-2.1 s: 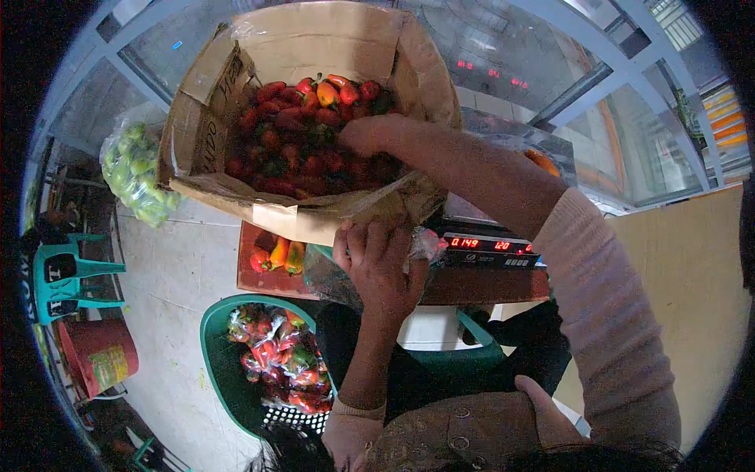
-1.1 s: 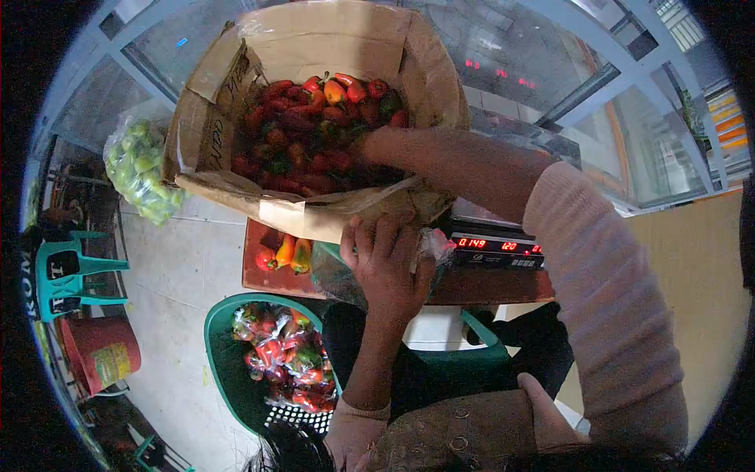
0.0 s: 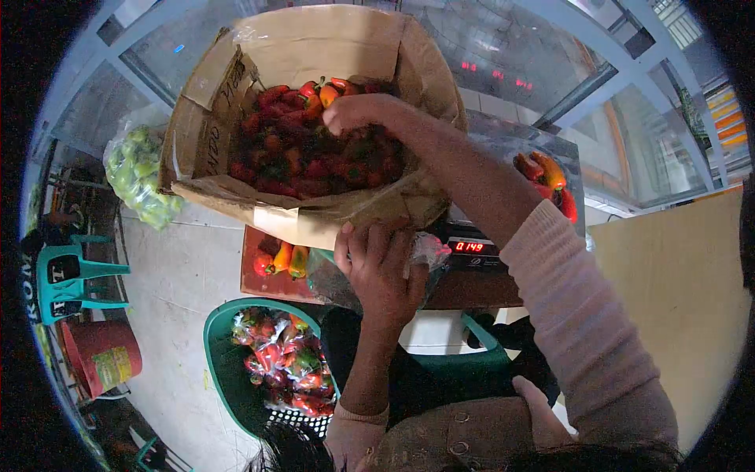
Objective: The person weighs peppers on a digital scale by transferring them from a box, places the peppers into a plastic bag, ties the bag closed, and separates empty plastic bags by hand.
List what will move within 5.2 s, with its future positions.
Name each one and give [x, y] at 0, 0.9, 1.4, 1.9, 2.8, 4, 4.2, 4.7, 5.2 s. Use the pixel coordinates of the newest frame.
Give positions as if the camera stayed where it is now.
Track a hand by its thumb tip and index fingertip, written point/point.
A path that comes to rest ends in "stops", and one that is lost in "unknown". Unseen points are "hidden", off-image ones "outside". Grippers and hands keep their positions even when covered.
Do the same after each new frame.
cardboard box of peppers: [313, 126] [314, 127] [314, 127] [313, 127] [298, 113] stops
small clear plastic bag: [428, 251] [428, 253] [427, 254] [428, 252] [393, 255] [411, 364] stops
round red pepper: hidden hidden hidden hidden [492, 274] [520, 189] [513, 187] [538, 208] [538, 208]
left hand: [421, 260]/[407, 224] [422, 259]/[407, 227] [424, 259]/[409, 227] [422, 259]/[408, 225] [412, 249]/[401, 223] [386, 364]/[379, 364] [396, 370]/[387, 368] [396, 370]/[387, 368] [393, 366]/[384, 363]
right hand: [341, 141]/[345, 133] [383, 159]/[381, 155] [362, 158]/[360, 156] [370, 153]/[363, 145] [511, 297]/[488, 230] [511, 185]/[525, 171] [510, 187]/[520, 178] [593, 228]/[598, 222] [580, 238]/[584, 230]

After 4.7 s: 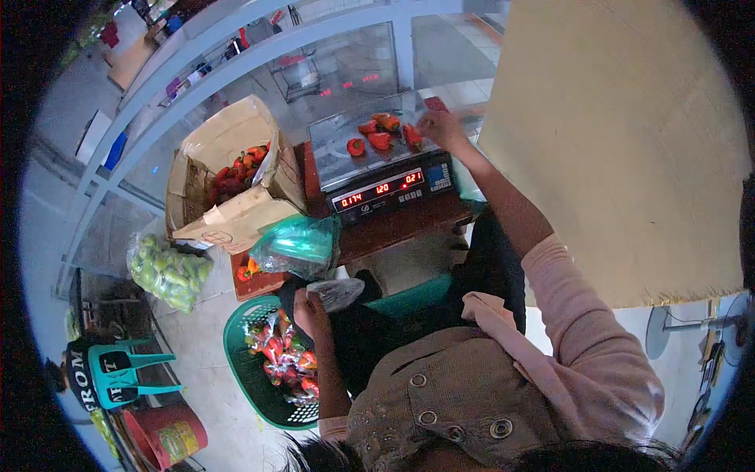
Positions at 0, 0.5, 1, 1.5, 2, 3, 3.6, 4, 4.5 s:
round red pepper: [355, 147] [355, 147] [352, 147] [342, 148] [357, 94] [352, 141] [356, 144] [359, 146] [362, 149]
small orange pepper: hidden hidden hidden hidden [341, 146] [341, 146] [341, 146] [336, 147] [279, 118]
right hand: [417, 131]/[424, 125] [405, 143]/[409, 137] [356, 144]/[356, 136] [342, 152]/[344, 137] [351, 103]/[364, 91] [352, 145]/[348, 137] [348, 151]/[341, 136] [334, 150]/[331, 133] [275, 120]/[283, 115]

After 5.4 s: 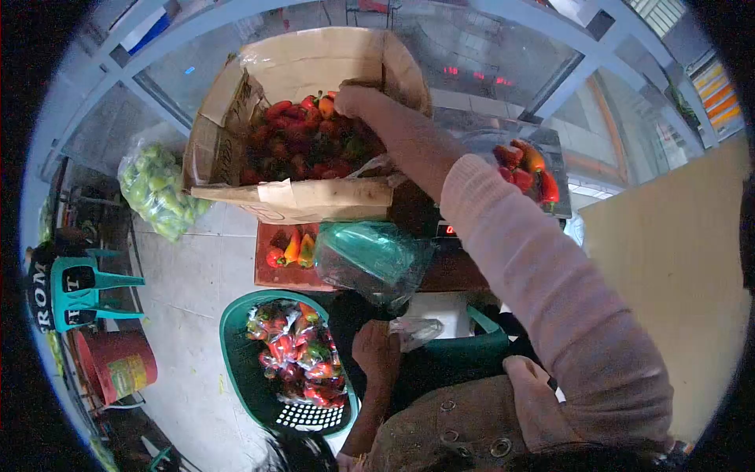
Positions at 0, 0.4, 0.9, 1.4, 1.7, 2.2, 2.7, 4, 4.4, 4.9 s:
round red pepper: [505, 176] [505, 176] [505, 176] [505, 176] [505, 176] [505, 176] [516, 192] [497, 152] [502, 116] [574, 133]
red-orange pepper: hidden hidden [328, 101] [515, 76] [491, 148] [488, 156] [502, 171] stops
right hand: [341, 113]/[344, 111] [347, 114]/[347, 104] [324, 113]/[326, 100] [521, 84]/[511, 61] [497, 162]/[490, 145] [496, 177]/[490, 149] [514, 196]/[505, 175] [496, 157]/[489, 150] [511, 104]/[492, 100] [577, 116]/[563, 117]

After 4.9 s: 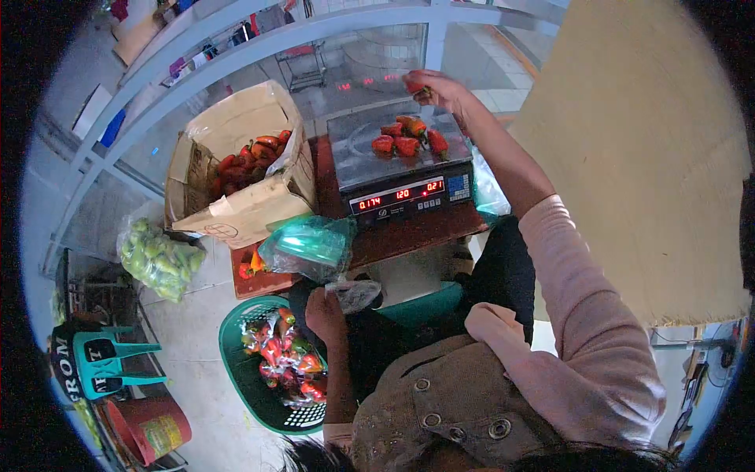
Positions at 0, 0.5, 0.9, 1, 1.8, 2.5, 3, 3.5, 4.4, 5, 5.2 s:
round red pepper: [418, 87] [406, 111] [401, 113] hidden hidden hidden hidden hidden hidden hidden hidden
red-orange pepper: [382, 144] [382, 144] [382, 144] [382, 144] [382, 144] [382, 144] [382, 144] [382, 144] [365, 137] stops
slim dark red pepper: [393, 129] [393, 129] [393, 129] [393, 129] [374, 112] [353, 94] [385, 123] [387, 130] hidden hidden hidden
right hand: [408, 74]/[403, 81] [390, 105]/[396, 108] [395, 118]/[396, 111] [394, 118]/[394, 111] [380, 120]/[393, 110] [351, 98]/[371, 99] [384, 132]/[394, 118] [379, 128]/[393, 120] [368, 145]/[374, 136] stops

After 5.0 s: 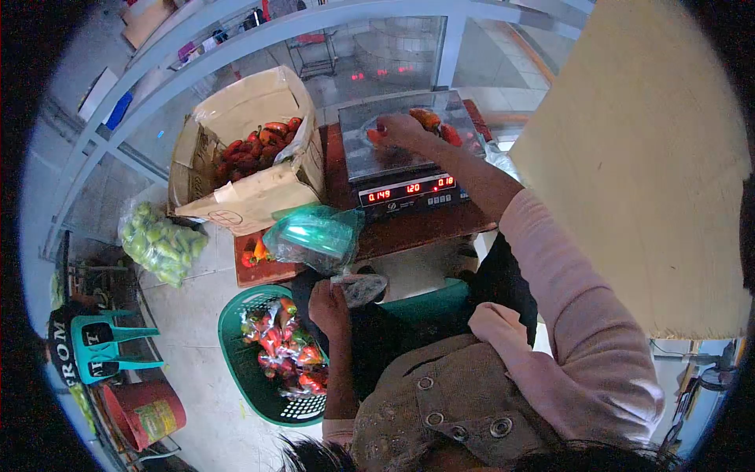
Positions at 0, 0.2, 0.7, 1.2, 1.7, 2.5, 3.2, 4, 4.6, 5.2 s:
small clear plastic bag: [360, 289] [359, 289] [360, 288] [360, 289] [358, 290] [403, 247] [410, 249] stops
red-orange pepper: [375, 136] [375, 132] [379, 123] [383, 100] [379, 101] [306, 85] [255, 127] hidden hidden hidden
left hand: [336, 285]/[332, 289] [337, 285]/[333, 289] [336, 285]/[332, 288] [335, 285]/[331, 290] [336, 285]/[332, 288] [397, 218]/[404, 224] [408, 226]/[415, 226] [407, 223]/[414, 228] [411, 225]/[418, 228] [412, 226]/[417, 229]
right hand: [377, 141]/[383, 129] [376, 139]/[384, 128] [377, 131]/[385, 117] [377, 113]/[387, 96] [379, 103]/[375, 99] [308, 85]/[308, 84] [255, 127]/[259, 123] [297, 143]/[301, 140] [287, 167]/[276, 160] [308, 177]/[298, 174]

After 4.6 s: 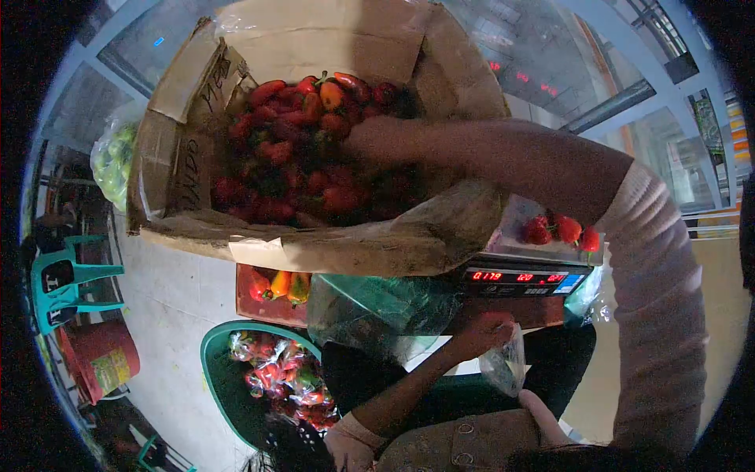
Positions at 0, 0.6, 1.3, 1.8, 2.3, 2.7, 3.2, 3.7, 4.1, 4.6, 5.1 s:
small clear plastic bag: [504, 360] [503, 359] [498, 345] [499, 342] [486, 381] [466, 400] [470, 400] [473, 401] [472, 399] [474, 401] [480, 405]
small red-green pepper: hidden hidden hidden outside [568, 198] [540, 191] [541, 202] stops
bright red pepper: hidden hidden hidden [518, 35] [598, 157] [623, 230] [632, 286] [578, 348] [605, 275] hidden hidden
left hand: [512, 332]/[512, 330] [511, 332]/[510, 331] [508, 320]/[504, 316] [503, 311]/[499, 311] [486, 362]/[480, 351] [459, 387]/[450, 380] [465, 388]/[458, 382] [471, 390]/[463, 382] [467, 386]/[461, 382] [466, 384]/[460, 385] [474, 389]/[467, 389]
right hand: [366, 176]/[345, 150] [393, 202]/[370, 179] [365, 175]/[354, 164] [477, 11]/outside [573, 213]/[579, 194] [547, 214]/[549, 201] [649, 280]/[627, 264] [592, 338]/[578, 330] [593, 279]/[616, 253] [559, 212]/[558, 206] [557, 217]/[558, 205]

